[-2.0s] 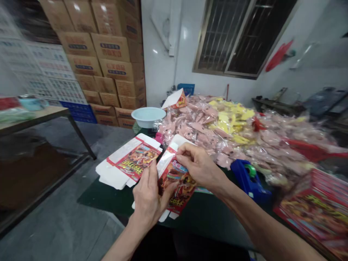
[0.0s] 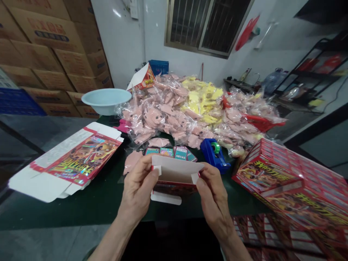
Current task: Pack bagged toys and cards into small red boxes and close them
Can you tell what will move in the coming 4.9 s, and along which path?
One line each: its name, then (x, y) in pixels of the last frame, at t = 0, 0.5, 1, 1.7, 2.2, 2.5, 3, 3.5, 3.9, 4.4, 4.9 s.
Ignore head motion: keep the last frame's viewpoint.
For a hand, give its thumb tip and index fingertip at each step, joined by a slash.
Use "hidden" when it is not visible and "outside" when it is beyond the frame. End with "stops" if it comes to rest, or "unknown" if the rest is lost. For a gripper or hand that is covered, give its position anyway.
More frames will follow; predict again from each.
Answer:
small red printed box: (175, 180) (182, 180) (184, 187) (182, 184) (180, 183) (180, 182) (179, 182) (181, 184) (181, 184) (179, 188) (179, 189)
left hand: (159, 169)/(157, 158) (163, 173)/(173, 171) (174, 179)/(182, 176) (175, 189)/(180, 181) (173, 185)/(166, 170) (173, 183)/(167, 169) (173, 183)/(167, 170) (171, 181)/(165, 162) (174, 186)/(168, 169) (173, 191)/(174, 176) (174, 193)/(179, 178)
right hand: (200, 180)/(196, 167) (203, 179)/(199, 172) (203, 187)/(196, 178) (200, 191)/(196, 180) (224, 158)/(225, 161) (226, 154)/(226, 155) (226, 165)/(225, 164) (226, 176)/(225, 183) (187, 197)/(186, 210) (183, 197)/(188, 211) (180, 196)/(187, 210)

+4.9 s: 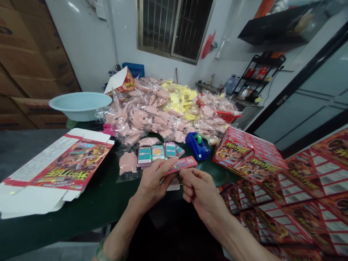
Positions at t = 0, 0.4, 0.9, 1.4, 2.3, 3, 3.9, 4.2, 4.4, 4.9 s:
small red printed box: (178, 167) (178, 165) (180, 167) (181, 164) (180, 163) (179, 162) (178, 162) (180, 161) (180, 160) (178, 163)
left hand: (174, 173)/(177, 158) (172, 171)/(180, 164) (179, 168)/(179, 163) (170, 162)/(179, 162) (169, 160)/(177, 160) (169, 165)/(177, 159) (168, 163)/(176, 158) (168, 162)/(176, 158) (172, 164)/(179, 158) (173, 162)/(176, 156)
right hand: (181, 169)/(187, 180) (180, 170)/(186, 181) (170, 190)/(174, 195) (197, 171)/(193, 172) (184, 170)/(181, 176) (183, 165)/(181, 173) (181, 167)/(184, 175) (179, 164)/(182, 174) (178, 163)/(182, 174) (169, 179)/(174, 189)

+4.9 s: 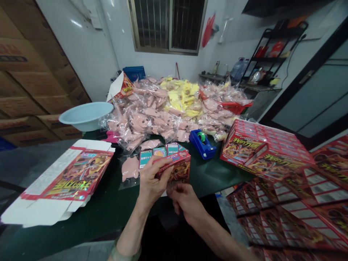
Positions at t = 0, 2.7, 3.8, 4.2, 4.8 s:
small red printed box: (175, 167) hidden hidden hidden (167, 181)
bagged yellow and pink toy: hidden (190, 178) (214, 87) (205, 104) (185, 138)
right hand: (167, 185)/(174, 195) (190, 198)/(185, 170) (216, 85)/(215, 85) unknown

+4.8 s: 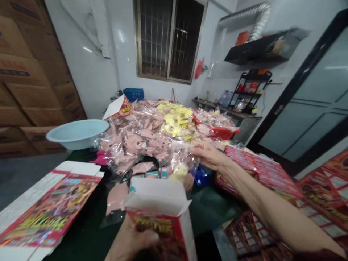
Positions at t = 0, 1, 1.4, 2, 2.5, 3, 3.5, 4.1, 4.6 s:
small red printed box: (162, 221) (164, 213) (177, 228) (162, 211) (109, 243) (124, 248) outside outside (128, 243)
bagged yellow and pink toy: (181, 168) (212, 170) (198, 181) (166, 202) hidden hidden hidden hidden hidden
picture cards: hidden hidden hidden hidden (167, 178) (167, 177) (159, 176) (153, 180) (163, 165)
left hand: (159, 245)/(163, 220) (168, 223)/(163, 211) (184, 239)/(180, 221) (170, 231)/(163, 215) (124, 244)/(113, 242) (129, 256)/(122, 252) outside/(135, 255) outside/(133, 252) (131, 258)/(124, 254)
right hand: (190, 149)/(192, 153) (215, 170)/(222, 162) (208, 183)/(212, 173) (168, 231)/(163, 210) (175, 188)/(170, 183) (170, 181)/(170, 185) (155, 177)/(154, 177) (152, 186)/(156, 187) (169, 161)/(168, 156)

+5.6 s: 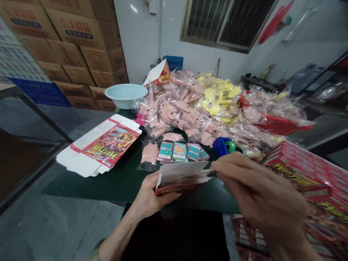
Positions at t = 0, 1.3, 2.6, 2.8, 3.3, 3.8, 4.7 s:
small red printed box: (181, 180) (185, 178) (193, 183) (192, 183) (188, 186) (187, 188) (187, 190)
left hand: (179, 193)/(180, 181) (173, 184)/(164, 170) (169, 182)/(173, 178) (179, 182)/(178, 174) (176, 179)/(179, 177) (176, 179)/(180, 179) (177, 200)/(182, 183)
right hand: (220, 176)/(205, 169) (211, 183)/(223, 170) (213, 193)/(213, 184) (210, 188)/(211, 178) (209, 192)/(201, 183) (207, 195)/(200, 185) (202, 207)/(207, 186)

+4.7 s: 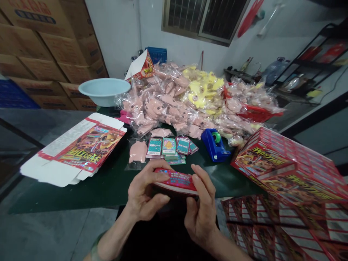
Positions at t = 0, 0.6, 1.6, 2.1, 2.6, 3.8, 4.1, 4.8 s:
small red printed box: (176, 184) (178, 175) (185, 174) (185, 173) (184, 173) (185, 174) (185, 174) (187, 171)
left hand: (166, 196)/(171, 178) (172, 181)/(171, 168) (181, 178)/(176, 167) (181, 176)/(176, 166) (180, 175)/(177, 167) (183, 179)/(179, 171) (183, 179)/(179, 171) (181, 178)/(196, 169)
right hand: (192, 197)/(195, 177) (189, 186)/(191, 172) (225, 143)/(224, 144) (226, 151)/(225, 151) (220, 172)/(217, 176) (197, 179)/(207, 173) (195, 178)/(206, 173) (192, 175)/(203, 172)

